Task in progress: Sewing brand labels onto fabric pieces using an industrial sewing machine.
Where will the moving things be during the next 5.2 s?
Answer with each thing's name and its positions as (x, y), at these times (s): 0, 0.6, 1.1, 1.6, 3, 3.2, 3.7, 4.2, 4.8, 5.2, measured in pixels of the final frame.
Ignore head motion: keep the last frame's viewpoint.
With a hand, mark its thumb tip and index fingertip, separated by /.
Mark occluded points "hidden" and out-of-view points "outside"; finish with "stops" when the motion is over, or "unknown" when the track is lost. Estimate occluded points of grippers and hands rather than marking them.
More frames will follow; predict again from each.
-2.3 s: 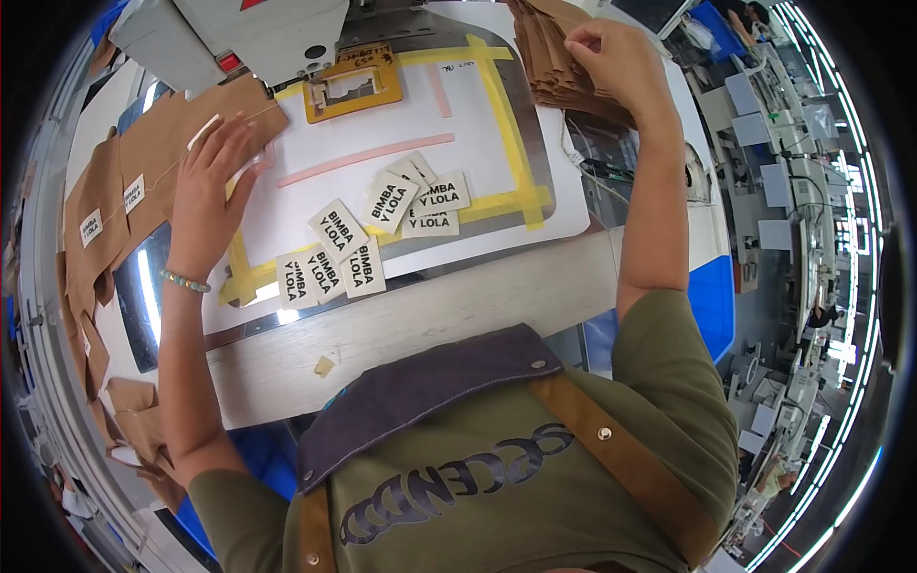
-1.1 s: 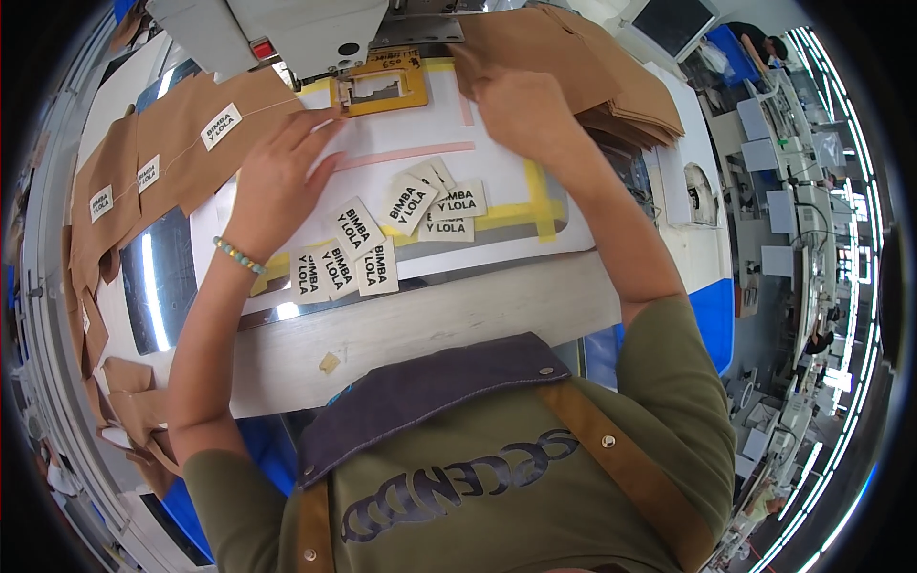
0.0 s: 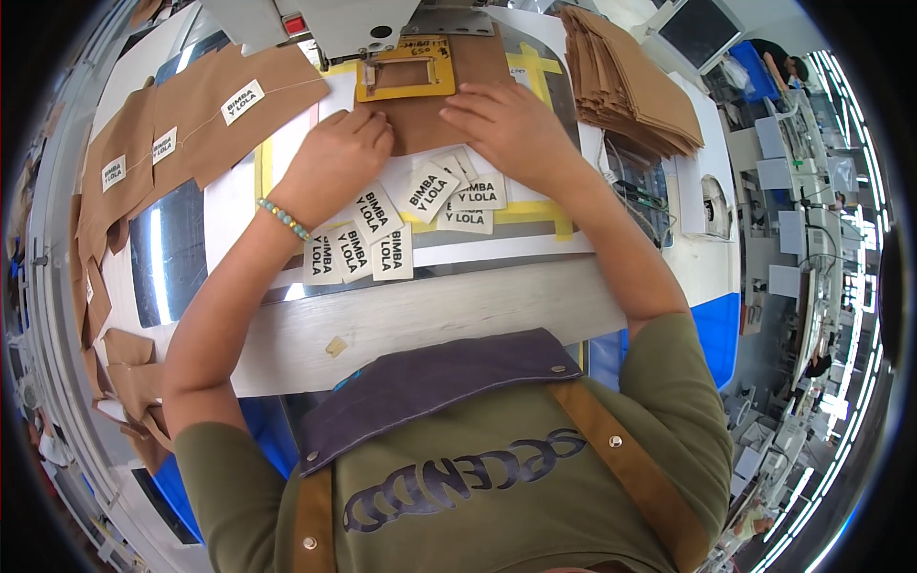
brown fabric piece: (430, 112) (415, 110) (408, 112) (403, 112) (401, 120) (397, 121) (399, 119) (397, 118) (382, 120) (384, 118)
white BIMBA Y LOLA label: (427, 191) (427, 191) (427, 191) (427, 191) (415, 184) (416, 90) (396, 80) stops
left hand: (365, 154)/(383, 128) (349, 163)/(349, 119) (335, 180)/(339, 126) (334, 181)/(339, 132) (323, 176)/(325, 133) (324, 172)/(326, 133) (374, 145)/(381, 94) (366, 129)/(369, 86) (334, 153)/(341, 106) (330, 147)/(340, 103)
right hand: (469, 141)/(451, 117) (464, 126)/(471, 70) (502, 163)/(492, 109) (490, 172)/(482, 117) (442, 202)/(429, 189) (445, 113)/(441, 109) (415, 104)/(418, 95) (404, 118)/(398, 89) stops

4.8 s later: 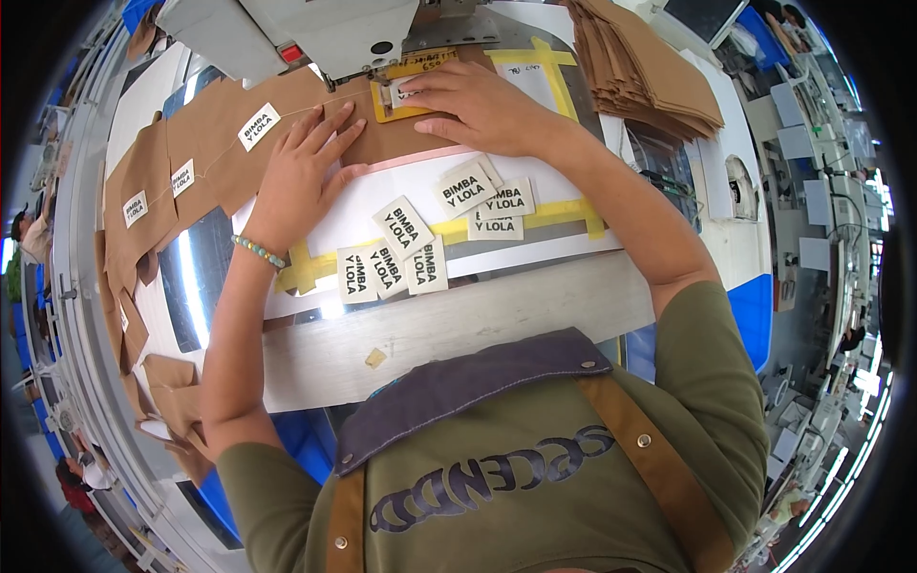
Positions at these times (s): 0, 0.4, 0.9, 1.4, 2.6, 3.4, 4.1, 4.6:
brown fabric piece: (401, 132) (403, 129) (396, 122) (416, 115) (415, 124) (410, 111) (397, 116) (416, 125)
brown fabric piece: hidden hidden hidden hidden (655, 68) (655, 68) (659, 73) (630, 58)
white BIMBA Y LOLA label: (411, 93) (413, 89) (408, 79) (411, 79) (387, 97) (377, 94) (370, 92) (408, 99)
left hand: (357, 168)/(358, 122) (353, 164)/(357, 119) (340, 152)/(343, 108) (358, 152)/(358, 104) (381, 140)/(394, 103) (352, 146)/(341, 101) (308, 140)/(314, 123) (331, 154)/(344, 144)
right hand: (420, 128)/(410, 100) (421, 127)/(410, 99) (418, 119)/(409, 85) (532, 113)/(522, 89) (681, 113)/(675, 85) (689, 128)/(688, 103) (686, 117)/(684, 99) (618, 80)/(609, 58)

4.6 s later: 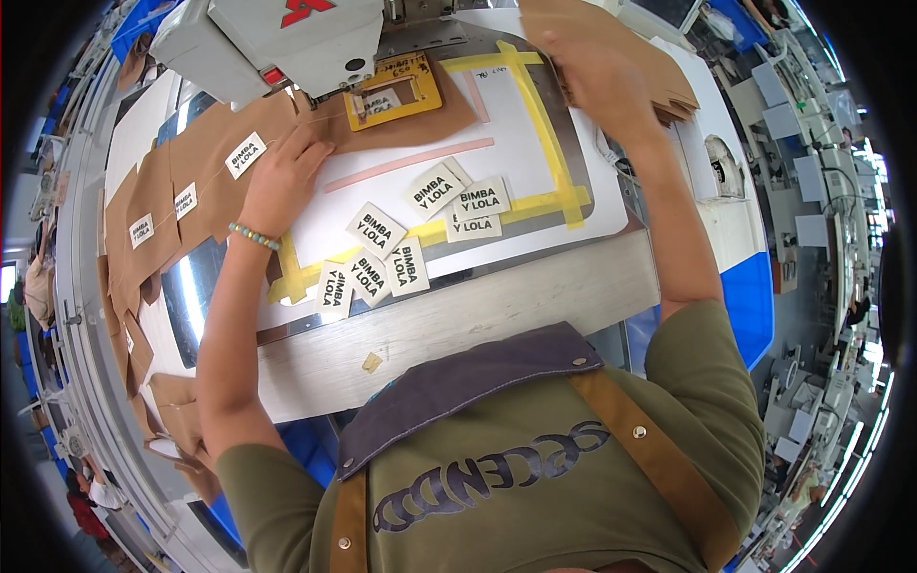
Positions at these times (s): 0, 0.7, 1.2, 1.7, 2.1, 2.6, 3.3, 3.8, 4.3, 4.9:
brown fabric piece: (384, 126) (219, 149) (212, 169) stops
brown fabric piece: (580, 36) (445, 90) (403, 128) (399, 131) (398, 137) (398, 137) (398, 142) (380, 148) (393, 142) (392, 144)
white BIMBA Y LOLA label: (377, 105) (214, 159) (210, 170) stops
white BIMBA Y LOLA label: (431, 191) (431, 191) (431, 191) (431, 191) (431, 191) (431, 191) (421, 192) (373, 109) (384, 106) (385, 106)
bunch of white brand labels: (372, 265) (372, 265) (372, 265) (372, 265) (372, 265) (372, 265) (372, 265) (408, 237) stops
left hand: (311, 160)/(322, 150) (218, 217)/(225, 171) (347, 220)/(347, 165) (338, 218)/(338, 169) (335, 218)/(334, 171) (339, 223)/(336, 176) (334, 222)/(327, 175) (435, 270)/(439, 201) (385, 166)/(379, 119) (363, 152)/(351, 112)
right hand: (567, 56)/(554, 37) (395, 150)/(375, 147) (477, 153)/(464, 118) (492, 173)/(471, 125) (489, 175)/(466, 125) (486, 177)/(468, 128) (448, 196)/(439, 188) (401, 121)/(394, 115) (414, 133)/(405, 106) (398, 138)/(385, 117)

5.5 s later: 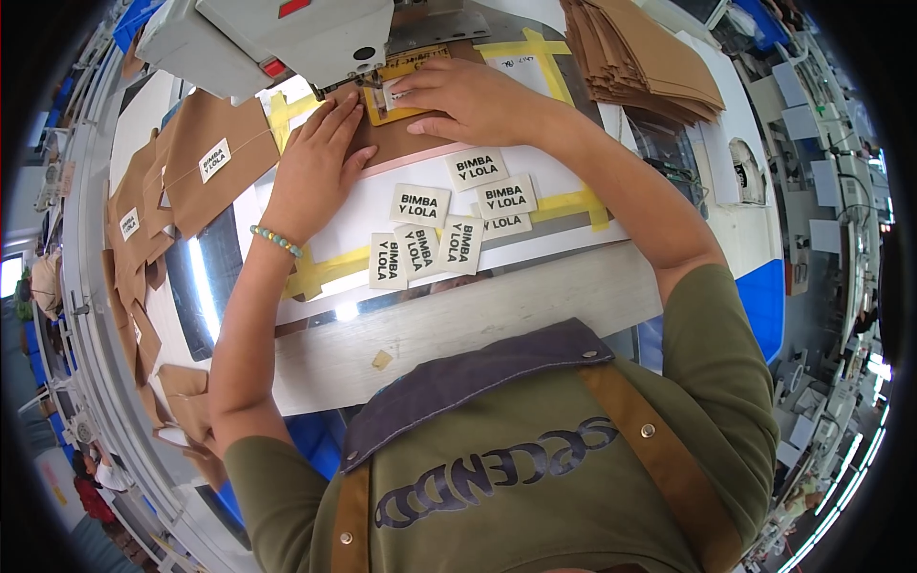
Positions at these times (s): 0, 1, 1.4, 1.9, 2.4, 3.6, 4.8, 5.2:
brown fabric piece: (397, 133) (398, 116) (418, 108) (407, 122) (406, 124) (391, 110) (217, 144) (257, 149)
brown fabric piece: hidden hidden (655, 41) (655, 41) (655, 42) (690, 56) (615, 45) (505, 75)
white BIMBA Y LOLA label: (401, 93) (403, 78) (402, 76) (380, 92) (380, 94) (372, 81) (212, 169) (245, 162)
left hand: (366, 149)/(357, 105) (364, 147)/(358, 101) (371, 145)/(366, 98) (385, 141)/(385, 102) (380, 141)/(386, 103) (316, 153)/(321, 110) (181, 221)/(182, 205) (260, 197)/(264, 151)
right hand: (413, 130)/(397, 108) (446, 101)/(433, 70) (648, 74)/(651, 50) (670, 85)/(666, 67) (679, 81)/(672, 69) (706, 63)/(701, 60) (585, 65)/(576, 53) (468, 141)/(450, 137)

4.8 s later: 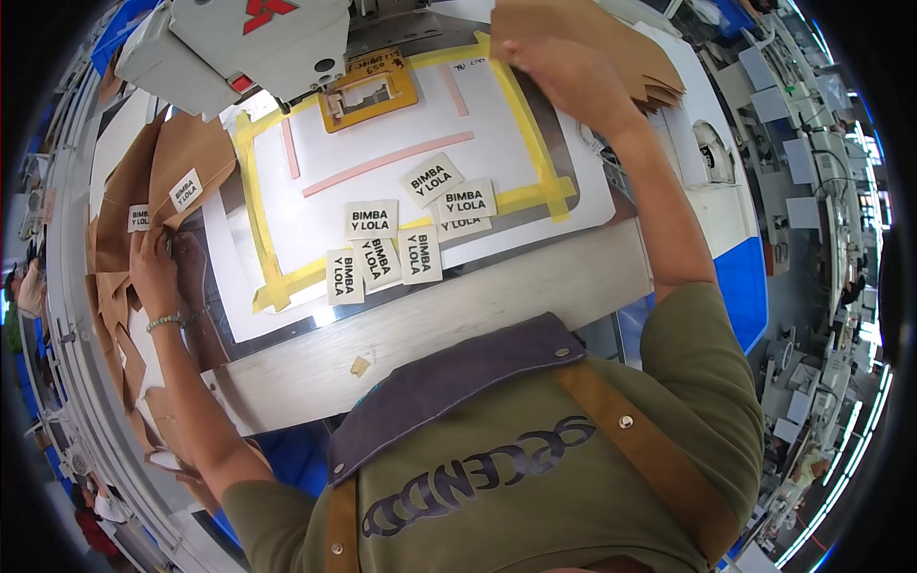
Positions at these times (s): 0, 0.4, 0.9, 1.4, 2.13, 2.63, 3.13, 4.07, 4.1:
brown fabric piece: (191, 165) (225, 167) (210, 181) stops
brown fabric piece: (552, 36) (447, 77) (375, 128) (373, 133) (370, 134) (371, 138) (352, 144) (365, 145) (365, 144)
white BIMBA Y LOLA label: (186, 189) (214, 180) stops
white BIMBA Y LOLA label: (431, 179) (431, 179) (431, 179) (431, 179) (431, 179) (389, 186) (340, 105) (349, 108) (349, 107)
left hand: (159, 240)/(159, 225) (230, 212)/(231, 168) (328, 212)/(324, 162) (315, 214)/(311, 166) (316, 214)/(310, 169) (317, 214)/(310, 168) (323, 219)/(322, 162) (344, 159)/(336, 119) (342, 159)/(331, 119)
right hand: (531, 61)/(521, 50) (421, 145)/(403, 142) (441, 147)/(432, 122) (464, 164)/(443, 114) (472, 168)/(448, 128) (442, 192)/(425, 183) (380, 115)/(377, 111) (385, 134)/(368, 116) (383, 134)/(366, 116)

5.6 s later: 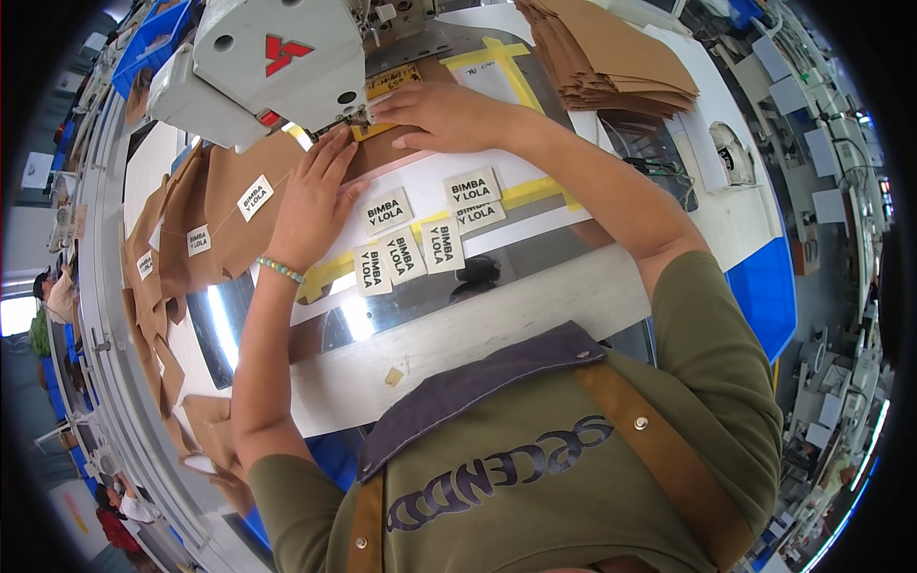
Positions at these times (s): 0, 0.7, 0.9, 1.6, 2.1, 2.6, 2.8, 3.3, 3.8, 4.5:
brown fabric piece: (380, 146) (405, 139) (412, 139) (414, 139) (397, 130) (379, 141) (379, 142) (409, 145) (287, 172) (264, 195)
brown fabric piece: hidden (608, 37) (608, 37) (616, 35) (617, 32) (614, 31) (601, 20) (540, 57) (473, 86) (417, 139)
white BIMBA Y LOLA label: (381, 107) (380, 116) (379, 121) (382, 119) (371, 118) (361, 116) (361, 116) (394, 119) (281, 177) (261, 197)
left hand: (359, 184)/(349, 145) (376, 168)/(373, 128) (387, 159)/(383, 126) (387, 155)/(385, 125) (369, 159)/(361, 122) (315, 184)/(306, 150) (320, 177)/(311, 152) (353, 171)/(345, 164) (246, 227)/(242, 228) (372, 223)/(366, 176)
right hand: (397, 143)/(380, 118) (617, 68)/(611, 48) (619, 69)/(614, 50) (625, 59)/(621, 52) (636, 57)/(633, 53) (625, 57)/(624, 54) (634, 47)/(634, 41) (524, 106)/(518, 99) (477, 149)/(461, 145) (485, 167)/(469, 131)

